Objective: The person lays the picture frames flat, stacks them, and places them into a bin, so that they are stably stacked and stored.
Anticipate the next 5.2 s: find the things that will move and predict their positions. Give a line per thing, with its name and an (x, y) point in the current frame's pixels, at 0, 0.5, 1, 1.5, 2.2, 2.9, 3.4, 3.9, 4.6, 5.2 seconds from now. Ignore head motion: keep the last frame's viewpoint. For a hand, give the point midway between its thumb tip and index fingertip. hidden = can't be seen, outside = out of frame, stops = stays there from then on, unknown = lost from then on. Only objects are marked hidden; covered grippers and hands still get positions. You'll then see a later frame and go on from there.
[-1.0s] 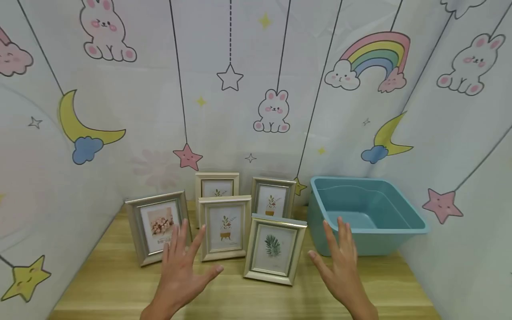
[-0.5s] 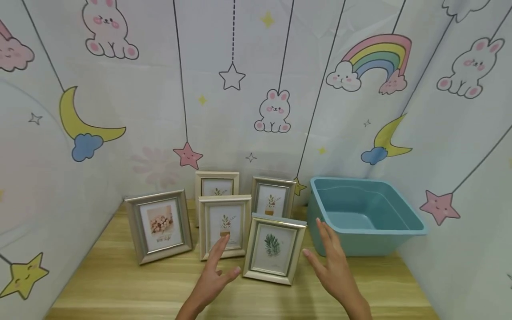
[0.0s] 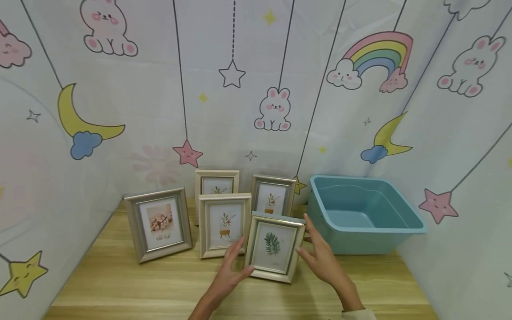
gold and blue picture frame with green leaf print: (274, 247) (273, 246) (274, 248) (283, 242) (281, 230) (273, 230) (269, 235) (268, 235) (267, 241) (260, 243)
left hand: (245, 249) (248, 249) (246, 251) (235, 251) (235, 251) (232, 251) (225, 243) (226, 237) (225, 239) (228, 229)
right hand: (296, 229) (290, 230) (291, 231) (305, 230) (309, 225) (302, 227) (302, 231) (296, 218) (291, 228) (284, 246)

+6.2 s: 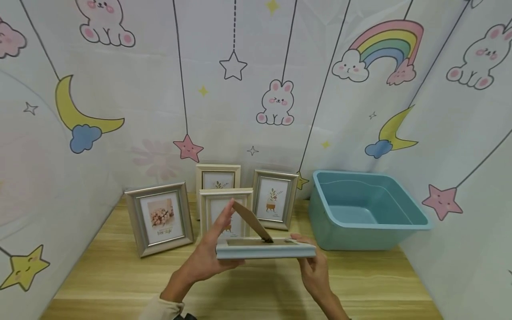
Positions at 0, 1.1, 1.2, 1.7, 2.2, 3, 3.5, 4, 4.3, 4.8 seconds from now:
gold and blue picture frame with green leaf print: (266, 249) (270, 244) (270, 244) (267, 243) (258, 245) (254, 252) (250, 262) (248, 278) (247, 282) (244, 283)
left hand: (234, 231) (226, 239) (226, 240) (224, 236) (216, 230) (214, 228) (214, 238) (212, 259) (211, 265) (209, 264)
right hand: (289, 243) (297, 242) (296, 242) (293, 239) (285, 242) (287, 241) (283, 252) (278, 268) (275, 271) (272, 273)

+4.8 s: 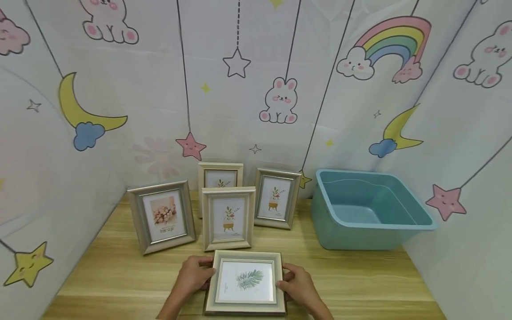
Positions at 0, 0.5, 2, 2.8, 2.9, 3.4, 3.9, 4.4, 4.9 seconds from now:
left hand: (211, 263) (212, 263) (202, 231) (207, 228) (207, 228) (210, 224) (207, 224) (191, 228) (191, 230)
right hand: (274, 272) (273, 270) (269, 217) (246, 197) (245, 197) (249, 194) (252, 195) (256, 197) (259, 196)

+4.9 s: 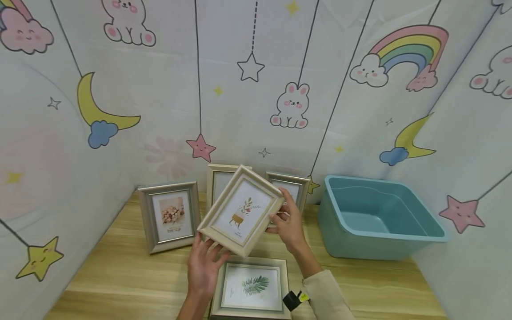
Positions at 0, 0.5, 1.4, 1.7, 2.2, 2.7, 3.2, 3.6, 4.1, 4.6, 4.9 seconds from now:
cream picture frame with potted plant print: (242, 212) (243, 215) (244, 229) (249, 234) (254, 240) (256, 241) (263, 249) (263, 257) stops
left hand: (199, 231) (210, 239) (204, 239) (207, 240) (213, 244) (216, 239) (229, 240) (233, 236) (232, 241) (234, 247) (232, 247)
right hand: (268, 200) (272, 206) (277, 225) (276, 217) (277, 225) (279, 232) (284, 250) (281, 255) (284, 256) (289, 253) (291, 252)

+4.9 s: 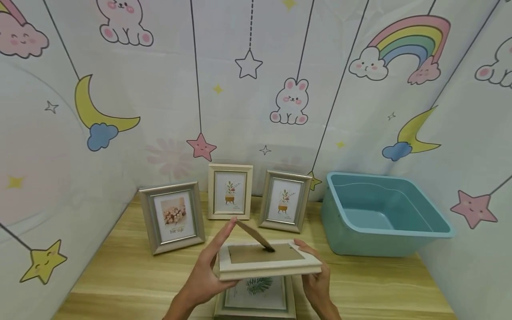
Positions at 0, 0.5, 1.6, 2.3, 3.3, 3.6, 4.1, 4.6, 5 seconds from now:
cream picture frame with potted plant print: (268, 258) (271, 250) (261, 246) (256, 248) (257, 249) (259, 256) (259, 268) (258, 276) (257, 278)
left hand: (233, 247) (229, 255) (218, 238) (214, 231) (218, 230) (220, 245) (220, 257) (221, 266) (218, 269)
right hand: (293, 250) (296, 247) (297, 240) (290, 243) (289, 246) (291, 251) (289, 263) (287, 269) (287, 272)

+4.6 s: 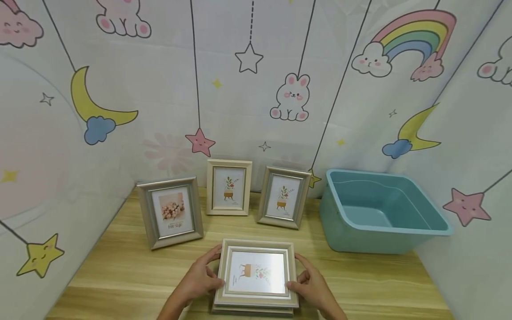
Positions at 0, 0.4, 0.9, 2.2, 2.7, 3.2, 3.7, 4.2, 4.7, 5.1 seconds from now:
silver picture frame with pink flower print: (172, 212) (172, 212) (172, 212) (172, 212) (172, 212) (172, 212) (174, 214) (184, 213) (190, 210) (202, 207)
left hand: (219, 262) (217, 265) (216, 266) (146, 231) (149, 230) (152, 231) (155, 232) (157, 230) (149, 232) (162, 229)
right hand: (286, 266) (285, 269) (284, 272) (213, 193) (190, 188) (188, 186) (190, 187) (200, 187) (215, 193) (230, 196)

